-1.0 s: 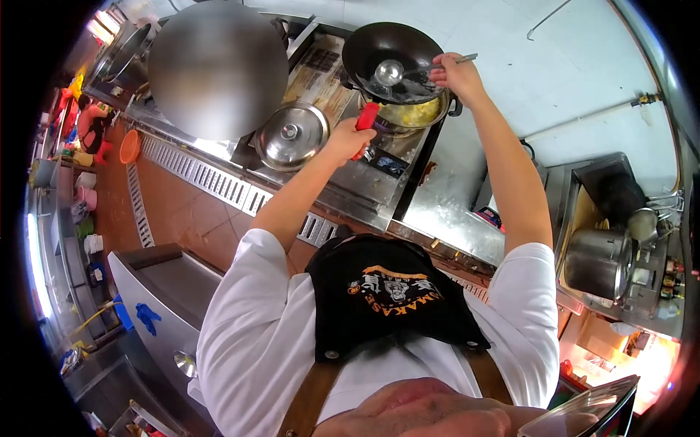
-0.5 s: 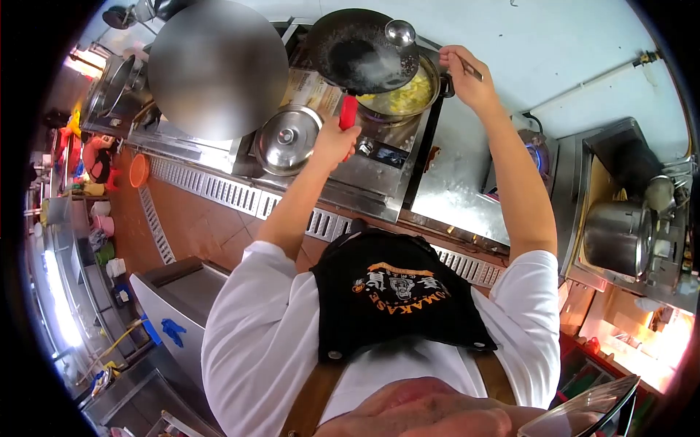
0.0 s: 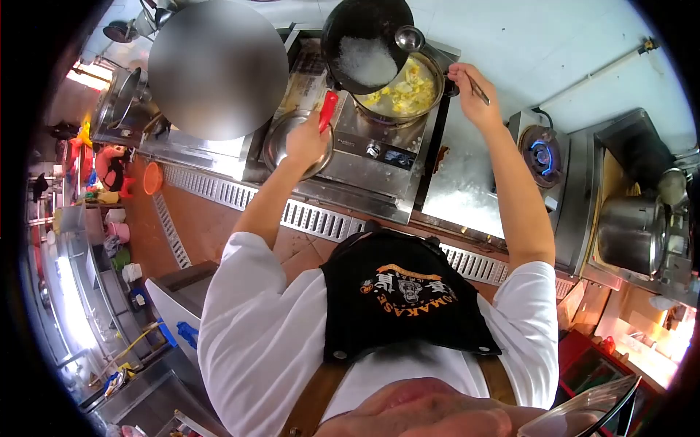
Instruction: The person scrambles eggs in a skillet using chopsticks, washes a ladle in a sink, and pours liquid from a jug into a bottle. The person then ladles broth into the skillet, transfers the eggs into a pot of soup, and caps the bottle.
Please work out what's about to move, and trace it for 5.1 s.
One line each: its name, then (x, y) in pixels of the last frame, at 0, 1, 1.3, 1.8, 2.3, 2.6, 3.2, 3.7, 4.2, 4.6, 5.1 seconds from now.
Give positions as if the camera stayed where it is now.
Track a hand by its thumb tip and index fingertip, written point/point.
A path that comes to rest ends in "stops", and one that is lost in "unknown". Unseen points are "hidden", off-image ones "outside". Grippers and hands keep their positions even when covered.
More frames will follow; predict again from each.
black skillet with red handle: (365, 46) (405, 37) (409, 34) (409, 32) (469, 48) (581, 175) (602, 196) (594, 208) hidden hidden hidden
long metal ladle: (410, 39) (459, 85) (484, 107) (480, 103) (554, 182) (612, 235) (620, 242) (606, 233) (382, 406) (367, 417) (370, 418)
left hand: (328, 128)/(318, 120) (301, 101)/(295, 91) (298, 98)/(292, 87) (293, 99)/(287, 87) (379, 115)/(370, 104) (507, 194)/(501, 192) (563, 221)/(555, 220) (546, 246)/(540, 250) (480, 325)/(477, 322) (547, 345)/(544, 341) (568, 383)/(564, 382)
right hand: (460, 73)/(454, 69) (456, 144)/(457, 133) (475, 164)/(474, 157) (461, 176)/(463, 166) (540, 231)/(536, 223) (587, 293)/(587, 286) (605, 287)/(600, 281) (572, 229)/(571, 212) (432, 373)/(427, 371) (411, 386)/(401, 387) (440, 390)/(431, 398)

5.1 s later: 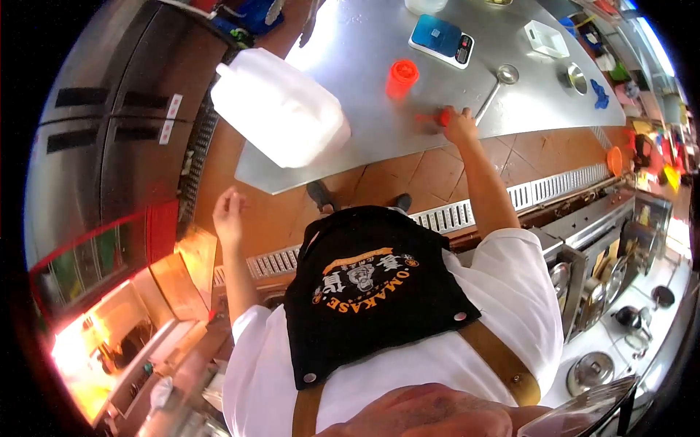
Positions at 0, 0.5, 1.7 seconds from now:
red bottle cap with strap: (444, 117) (396, 69) (405, 78)
red plastic bottle: (401, 80) (401, 80) (409, 92)
left hand: (236, 194)/(238, 188) (361, 169)/(361, 160) (417, 97)/(399, 76)
right hand: (450, 124)/(451, 109) (413, 76)/(402, 57) (414, 90)/(419, 68)

